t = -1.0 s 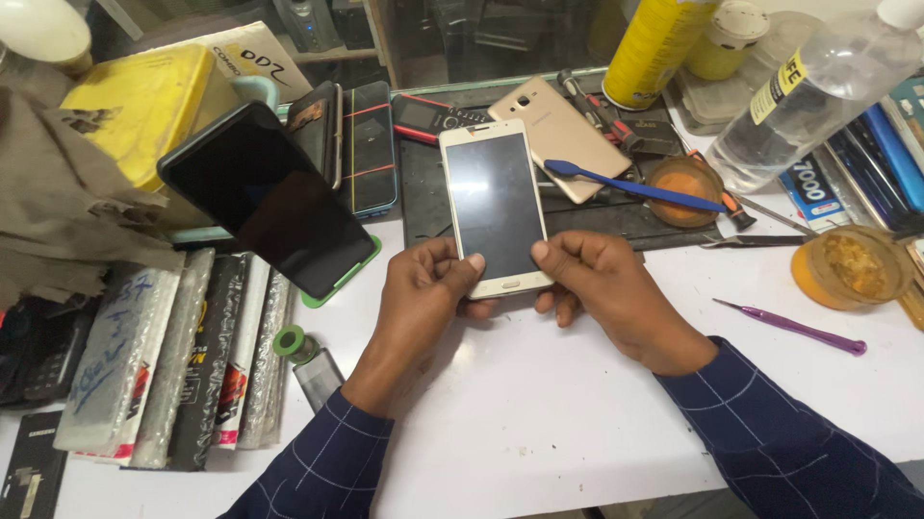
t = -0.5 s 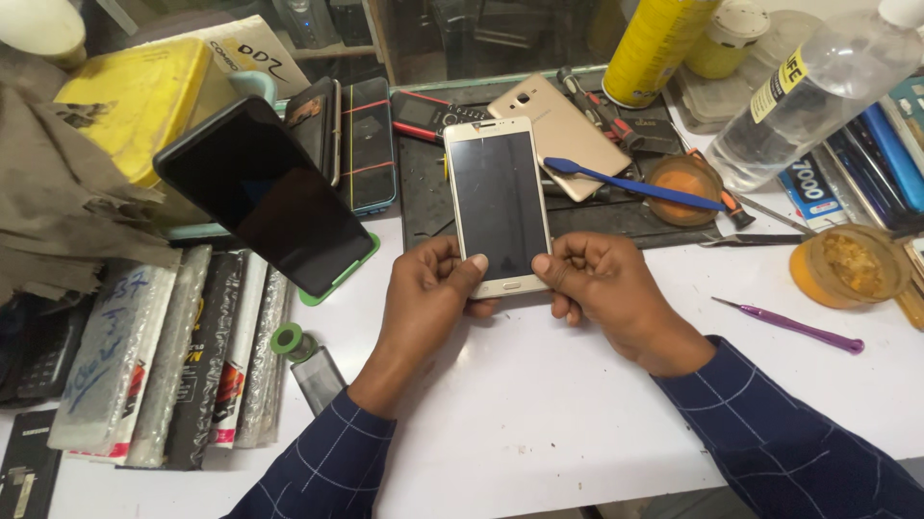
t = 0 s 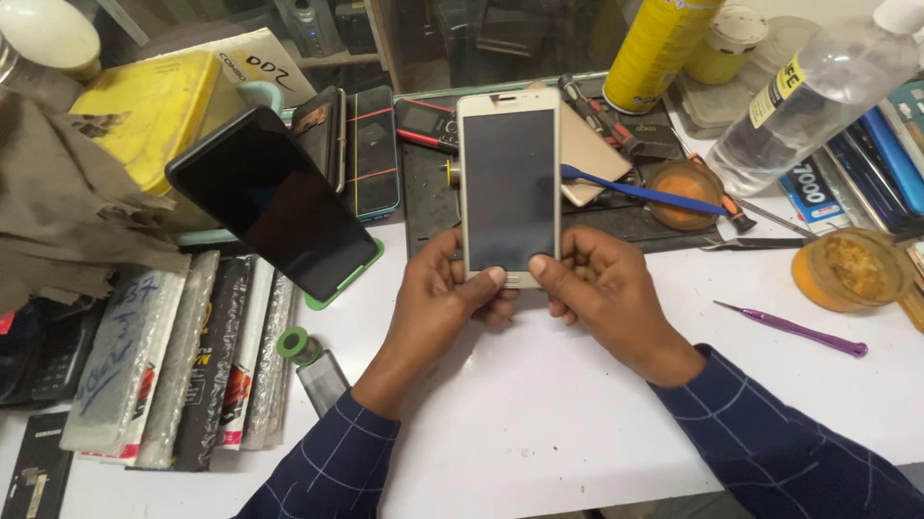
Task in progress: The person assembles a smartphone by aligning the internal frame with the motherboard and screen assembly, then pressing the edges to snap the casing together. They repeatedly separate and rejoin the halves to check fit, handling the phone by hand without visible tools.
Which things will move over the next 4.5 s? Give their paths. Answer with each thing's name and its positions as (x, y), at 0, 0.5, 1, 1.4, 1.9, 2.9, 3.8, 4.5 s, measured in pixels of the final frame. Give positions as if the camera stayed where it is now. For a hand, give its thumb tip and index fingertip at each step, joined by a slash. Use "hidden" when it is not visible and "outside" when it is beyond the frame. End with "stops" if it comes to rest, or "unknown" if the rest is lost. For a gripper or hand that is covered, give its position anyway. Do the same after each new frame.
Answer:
gold-framed smartphone with dark screen: (510, 189) (499, 219) (502, 242) (523, 277) (513, 280) (519, 271) (503, 268) (474, 276)
left hand: (497, 268)/(493, 240) (465, 241)/(478, 228) (480, 249)/(449, 205) (503, 276)/(509, 256) (504, 270)/(507, 263) (483, 247)/(483, 244) (469, 241)/(465, 234) (498, 254)/(492, 246)
right hand: (537, 263)/(544, 275) (545, 267)/(559, 273) (560, 254)/(568, 253) (554, 269)/(548, 251) (522, 275)/(523, 256) (551, 243)/(554, 236) (580, 220)/(565, 218) (539, 262)/(537, 244)

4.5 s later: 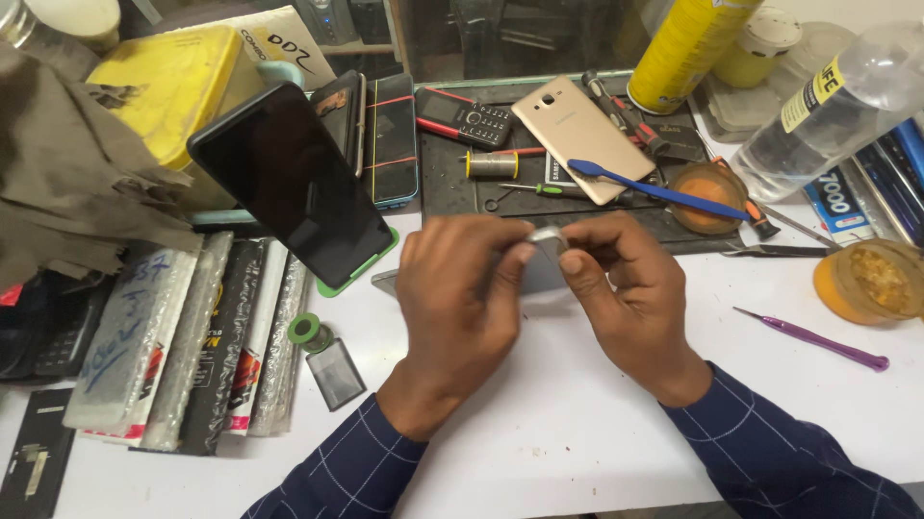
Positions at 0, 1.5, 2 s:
gold-framed smartphone with dark screen: (498, 270) (546, 267) (553, 295)
left hand: (526, 248)/(520, 239) (496, 228)/(497, 213) (529, 250)/(527, 240)
right hand: (564, 258)/(562, 240) (583, 242)/(576, 239) (564, 264)/(568, 252)

